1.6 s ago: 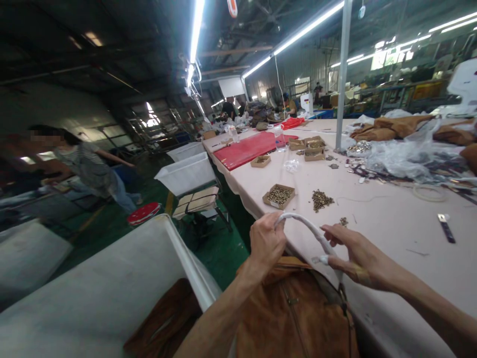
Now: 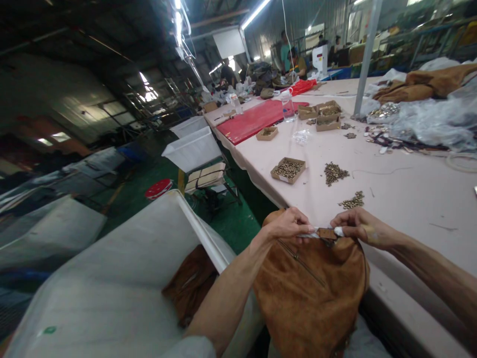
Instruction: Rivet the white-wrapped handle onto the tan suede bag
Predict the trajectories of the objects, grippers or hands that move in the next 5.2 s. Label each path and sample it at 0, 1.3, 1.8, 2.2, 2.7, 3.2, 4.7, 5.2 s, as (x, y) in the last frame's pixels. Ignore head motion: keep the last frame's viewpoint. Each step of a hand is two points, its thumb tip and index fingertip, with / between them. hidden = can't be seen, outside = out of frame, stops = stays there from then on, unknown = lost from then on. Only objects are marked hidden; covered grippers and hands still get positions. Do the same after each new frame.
tan suede bag with white-wrapped handle: (312, 286) (300, 267) (301, 264) (297, 253) (290, 244) (268, 241) (269, 244) (306, 286)
left hand: (319, 233)/(313, 237) (318, 232)/(315, 235) (318, 233)/(314, 235) (312, 230)/(310, 233) (310, 232)/(309, 233) (310, 237)/(308, 235) (312, 243)/(312, 235) (318, 235)/(319, 231)
right hand: (336, 235)/(333, 236) (335, 182)/(338, 182) unknown

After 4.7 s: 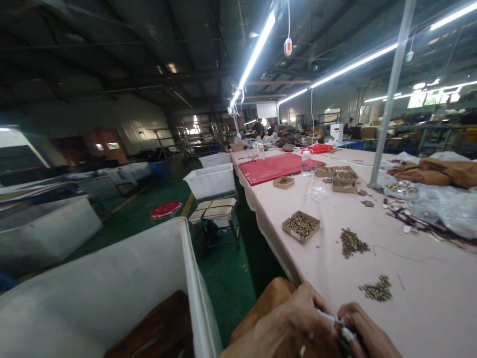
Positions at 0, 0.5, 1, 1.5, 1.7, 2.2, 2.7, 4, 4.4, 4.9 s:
tan suede bag with white-wrapped handle: (279, 323) outside outside outside outside outside outside outside outside outside
left hand: (338, 342)/(336, 328) (346, 330)/(346, 324) (349, 332)/(349, 326) (352, 334)/(350, 327) (354, 336)/(351, 329) (356, 334)/(350, 325) (356, 332)/(353, 325) (351, 317)/(353, 316) (349, 320)/(349, 324) (352, 318)/(346, 323)

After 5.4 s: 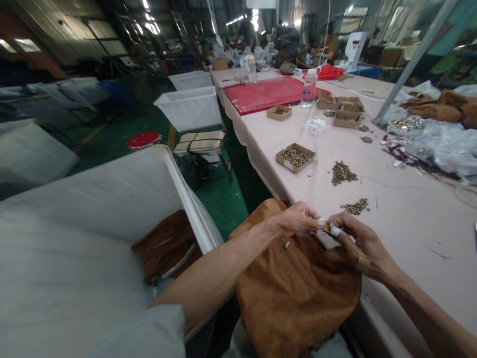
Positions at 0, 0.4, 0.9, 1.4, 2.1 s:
left hand: (330, 228)/(321, 231) (328, 229)/(322, 231) (331, 233)/(324, 233) (335, 236)/(327, 231) (337, 238)/(329, 228)

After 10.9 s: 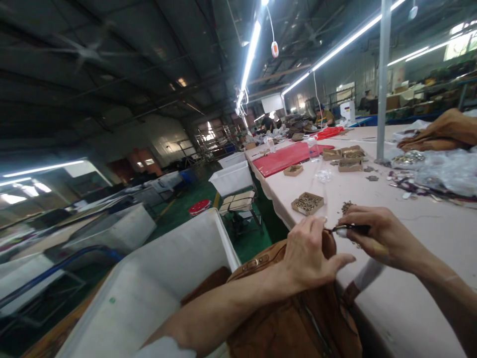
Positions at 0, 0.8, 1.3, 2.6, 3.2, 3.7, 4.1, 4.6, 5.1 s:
tan suede bag with white-wrapped handle: (294, 313) (295, 313) (296, 306) (283, 296) (284, 297) (282, 298) (283, 299) (283, 300) (286, 310)
left hand: (343, 256)/(330, 225) (325, 247)/(333, 238) (314, 243)/(326, 238) (321, 240)/(323, 243) (319, 243)/(319, 245) (317, 242)/(317, 245) (317, 242)/(316, 245) (318, 242)/(318, 244) (317, 246)/(320, 245)
right hand: (346, 231)/(338, 232) (357, 235)/(346, 230) (347, 237)/(338, 228) (350, 219)/(350, 218) (358, 219)/(358, 221) (344, 217)/(350, 217) (345, 221)/(354, 222) (349, 217)/(359, 222) (348, 220)/(352, 223)

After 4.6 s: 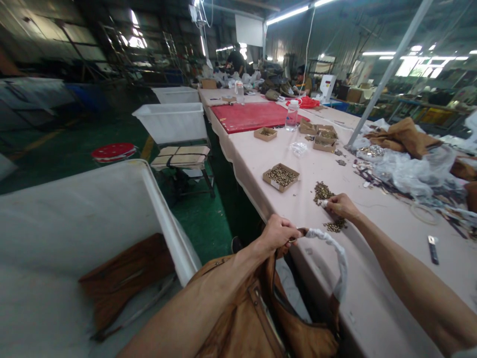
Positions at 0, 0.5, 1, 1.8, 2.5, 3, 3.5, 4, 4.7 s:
tan suede bag with white-wrapped handle: (252, 313) (255, 326) (258, 331) (263, 331) (257, 329) (225, 275) (223, 275) (271, 348) (266, 316)
left hand: (303, 235)/(299, 237) (300, 240)/(303, 238) (303, 249)/(304, 244) (306, 249)/(306, 245) (306, 254)/(306, 249) (301, 261)/(299, 253) (301, 260)/(298, 251) (317, 252)/(313, 251) (316, 247)/(312, 246)
right hand: (322, 204)/(329, 209) (326, 209)/(329, 211) (317, 244)/(311, 239) (317, 249)/(309, 245) (316, 249)/(308, 248) (311, 252)/(307, 253) (311, 255)/(309, 251) (334, 256)/(328, 250) (357, 228)/(354, 227)

